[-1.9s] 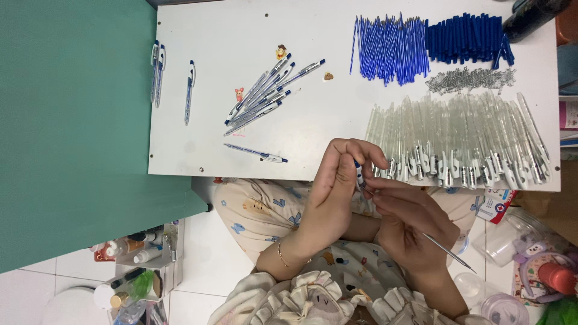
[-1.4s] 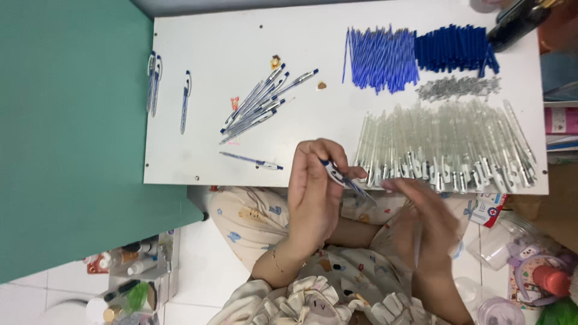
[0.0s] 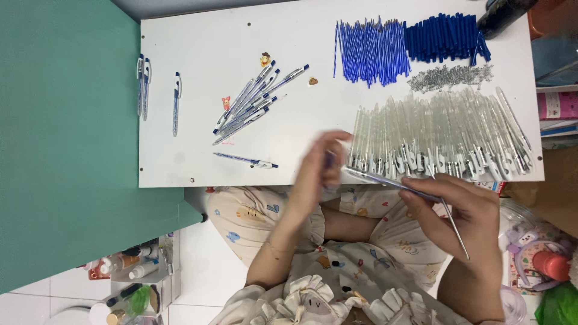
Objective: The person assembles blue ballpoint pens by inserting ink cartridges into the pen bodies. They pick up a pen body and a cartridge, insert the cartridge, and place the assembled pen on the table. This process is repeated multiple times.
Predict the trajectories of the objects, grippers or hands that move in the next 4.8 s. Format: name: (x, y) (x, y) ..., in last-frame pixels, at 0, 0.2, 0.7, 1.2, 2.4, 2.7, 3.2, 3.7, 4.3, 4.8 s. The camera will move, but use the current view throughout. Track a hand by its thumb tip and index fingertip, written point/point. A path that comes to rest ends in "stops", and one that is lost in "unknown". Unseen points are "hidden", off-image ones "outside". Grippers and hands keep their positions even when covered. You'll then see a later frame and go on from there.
thin metal tool: (449, 215) (470, 214) (453, 206) (438, 199) (511, 74) (477, 143) (423, 128) (415, 112) (497, 29) (517, 24)
clear pen with white clip: (390, 182) (407, 178) (484, 168) hidden hidden hidden hidden hidden hidden hidden
blue ink cartridge: hidden hidden (397, 187) (396, 183) (334, 40) (333, 41) (340, 47) stops
dark blue pen plunger: (329, 160) hidden hidden hidden hidden hidden hidden (380, 78) (486, 38) hidden
clear pen with white clip: (246, 160) (246, 160) (246, 160) (246, 160) (246, 160) (246, 160) (246, 160) (246, 160) (246, 160) (248, 141)
dark blue pen plunger: (275, 166) (275, 166) (275, 166) (275, 166) hidden hidden hidden hidden hidden (279, 143)
left hand: (319, 141)/(347, 140) (357, 156)/(371, 174) (378, 193)/(386, 206) (380, 190)/(382, 200) (337, 53)/(334, 63) (335, 55)/(330, 64) (319, 46)/(328, 33) (378, 60)/(378, 56) (296, 130)/(317, 112) (258, 160)/(270, 142)
right hand: (403, 193)/(404, 182) (409, 191)/(414, 177) (570, 141)/(546, 145) (399, 177)/(399, 175) (501, 85)/(505, 58) (451, 147)/(464, 116) (407, 128)/(422, 108) (387, 104)/(400, 84) (478, 31)/(483, 28) (514, 17)/(508, 9)

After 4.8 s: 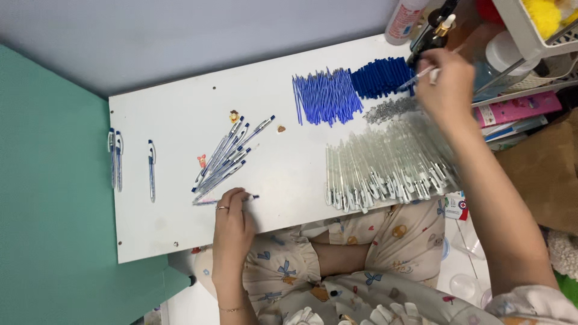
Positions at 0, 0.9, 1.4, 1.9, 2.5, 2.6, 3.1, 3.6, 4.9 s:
thin metal tool: (430, 69) (390, 250) (395, 268) (391, 276) (387, 276) (386, 273) (391, 277) (413, 257) (409, 78)
clear pen with white clip: (226, 200) (320, 216) (332, 224) (335, 221) (333, 221) (331, 220) (330, 222) (341, 240) (316, 222)
dark blue pen plunger: (256, 196) (317, 194) (334, 206) (338, 203) (337, 200) (334, 200) (331, 200) (367, 229) (401, 76)
left hand: (238, 217)/(247, 196) (325, 231)/(324, 200) (335, 236)/(334, 210) (338, 237)/(330, 207) (335, 237)/(328, 209) (333, 236)/(326, 209) (336, 238)/(328, 211) (334, 244)/(350, 221) (284, 234)/(279, 236)
right hand: (426, 64)/(420, 59) (356, 235)/(355, 234) (351, 245)/(347, 242) (351, 249)/(347, 242) (354, 254)/(349, 243) (354, 257)/(347, 243) (356, 259)/(347, 247) (378, 229)/(371, 217) (397, 73)/(401, 73)

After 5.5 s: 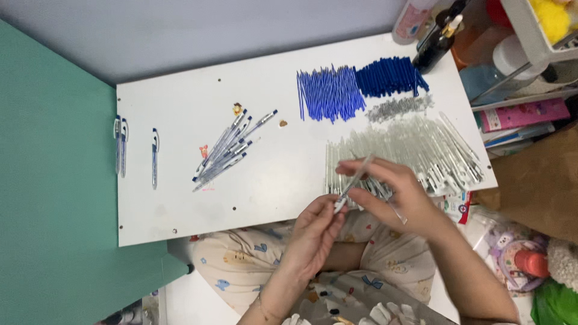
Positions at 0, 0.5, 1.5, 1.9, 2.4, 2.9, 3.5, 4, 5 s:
thin metal tool: (388, 200) (509, 203) (455, 101) (491, 154) (462, 184) (463, 172) (457, 223) (386, 247) (404, 255)
clear pen with white clip: (354, 182) (478, 170) hidden hidden hidden hidden hidden hidden hidden
blue ink cartridge: hidden (358, 205) (316, 171) (300, 92) stops
clear pen with white clip: (220, 172) (220, 172) (220, 172) (220, 172) (220, 172) (223, 170) (246, 163) (323, 209) (344, 246)
dark blue pen plunger: hidden hidden hidden hidden hidden hidden (253, 148) (326, 185) (365, 237)
left hand: (332, 208)/(338, 199) (347, 220)/(359, 213) (313, 185)/(319, 180) (299, 109)/(299, 106) (302, 112)/(295, 107) (234, 166)/(229, 152) (252, 165)/(252, 157) (325, 226)/(322, 189) (350, 247)/(360, 224)
right hand: (358, 181)/(346, 162) (467, 152)/(458, 155) (439, 96)/(441, 96) (485, 150)/(479, 131) (455, 167)/(456, 164) (455, 160)/(453, 153) (424, 195)/(414, 192) (349, 229)/(352, 229) (374, 235)/(370, 228)

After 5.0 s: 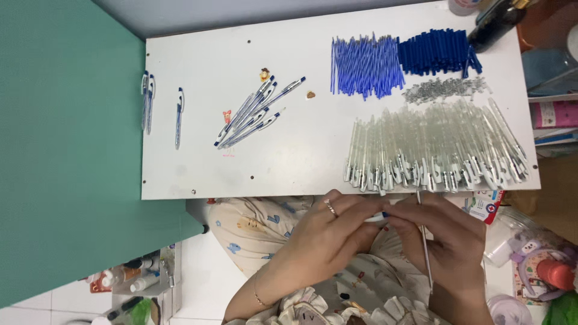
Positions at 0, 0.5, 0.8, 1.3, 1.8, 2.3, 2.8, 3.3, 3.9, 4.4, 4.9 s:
thin metal tool: (424, 238) (421, 225) (411, 229) (455, 74) (445, 61) (403, 171) (551, 212) (475, 187) (502, 78) (504, 76) (551, 131)
clear pen with white clip: (361, 221) (347, 209) (351, 209) (305, 191) (288, 183) (357, 155) (488, 161) hidden hidden hidden hidden
blue ink cartridge: hidden hidden hidden hidden hidden hidden (369, 172) (386, 166) (331, 60) (334, 60) (337, 59)
dark blue pen plunger: (386, 215) (380, 204) (376, 206) (444, 66) (434, 58) hidden hidden hidden hidden hidden hidden
left hand: (368, 222)/(383, 201) (353, 210)/(371, 193) (339, 209)/(367, 194) (306, 197)/(317, 182) (294, 187)/(297, 183) (319, 167)/(325, 155) (344, 183)/(358, 176) (352, 177)/(360, 182) (328, 66)/(320, 90) (336, 73)/(326, 89) (332, 76)/(328, 93)
right hand: (395, 214)/(392, 206) (396, 211)/(392, 201) (394, 216)/(384, 203) (443, 63)/(444, 63) (434, 54)/(438, 49) (371, 171)/(366, 130) (554, 147)/(525, 142) (437, 150)/(435, 153) (484, 77)/(490, 80) (490, 78)/(497, 82) (540, 122)/(537, 115)

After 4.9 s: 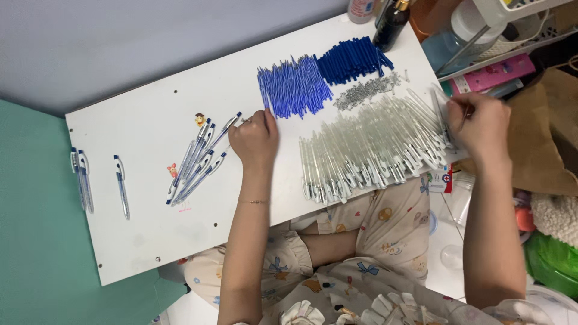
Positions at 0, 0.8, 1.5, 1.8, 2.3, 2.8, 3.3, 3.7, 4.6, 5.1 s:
thin metal tool: (465, 110) (455, 121) (455, 133) (475, 126) (458, 148) (358, 209) (375, 228) (375, 237) (381, 248) (382, 248)
clear pen with white clip: (204, 178) (204, 178) (205, 181) (203, 182) (236, 168) (303, 206) (316, 213) (313, 213) (317, 221) (315, 222)
dark blue pen plunger: hidden hidden hidden (224, 160) (243, 149) (288, 176) (307, 187) (306, 185) (310, 194) (306, 195)
clear pen with white clip: hidden (194, 178) (199, 181) (200, 181) (230, 179) (291, 230) (298, 236) (296, 233) (298, 238) (300, 240)
left hand: (264, 110)/(265, 126) (257, 118)/(258, 121) (221, 172)/(210, 161) (213, 184)/(210, 164) (236, 178)/(230, 171) (294, 231)/(297, 208) (305, 241)/(307, 219) (304, 240)/(309, 219) (309, 245)/(310, 227) (307, 245)/(309, 230)
right hand: (454, 105)/(450, 99) (437, 117)/(439, 105) (443, 117)/(442, 109) (461, 106)/(454, 101) (465, 146)/(447, 139) (334, 212)/(333, 211) (342, 226)/(342, 223) (337, 229)/(335, 227) (342, 235)/(340, 233) (343, 238)/(342, 236)

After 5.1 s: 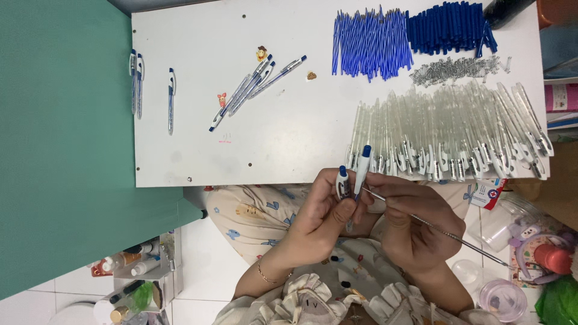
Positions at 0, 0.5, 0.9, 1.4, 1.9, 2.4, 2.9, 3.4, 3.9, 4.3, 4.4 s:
thin metal tool: (435, 227) (430, 208) (439, 196) (443, 181) (397, 171) (458, 33) (456, 31) (408, 150) (475, 138) (455, 142) (483, 138)
clear pen with white clip: (358, 184) (373, 184) (376, 180) (363, 174) (335, 175) (301, 171) (316, 150) (385, 135) hidden hidden hidden
blue ink cartridge: hidden hidden hidden hidden hidden hidden hidden hidden (380, 152) (390, 147) (394, 142)
dark blue pen plunger: (367, 151) (396, 164) (420, 165) (394, 164) (360, 167) (446, 33) (443, 32) hidden hidden hidden hidden
clear pen with white clip: (345, 194) (350, 189) (298, 125) (299, 119) stops
left hand: (352, 201)/(358, 187) (353, 196)/(365, 183) (307, 127)/(316, 106) (352, 181)/(369, 177) (317, 193)/(340, 169) (303, 174)/(313, 169) (279, 157)/(287, 151) (346, 162)/(356, 150) (358, 165)/(369, 161) (368, 159)/(373, 157) (367, 157)/(373, 155)
right hand: (394, 205)/(392, 202) (407, 180)/(405, 160) (399, 171)/(407, 157) (400, 153)/(392, 155) (369, 168)/(367, 167) (446, 24)/(445, 16) (441, 25)/(442, 16) (378, 133)/(367, 124) (436, 118)/(428, 114) (416, 134)/(413, 129) (439, 119)/(434, 119)

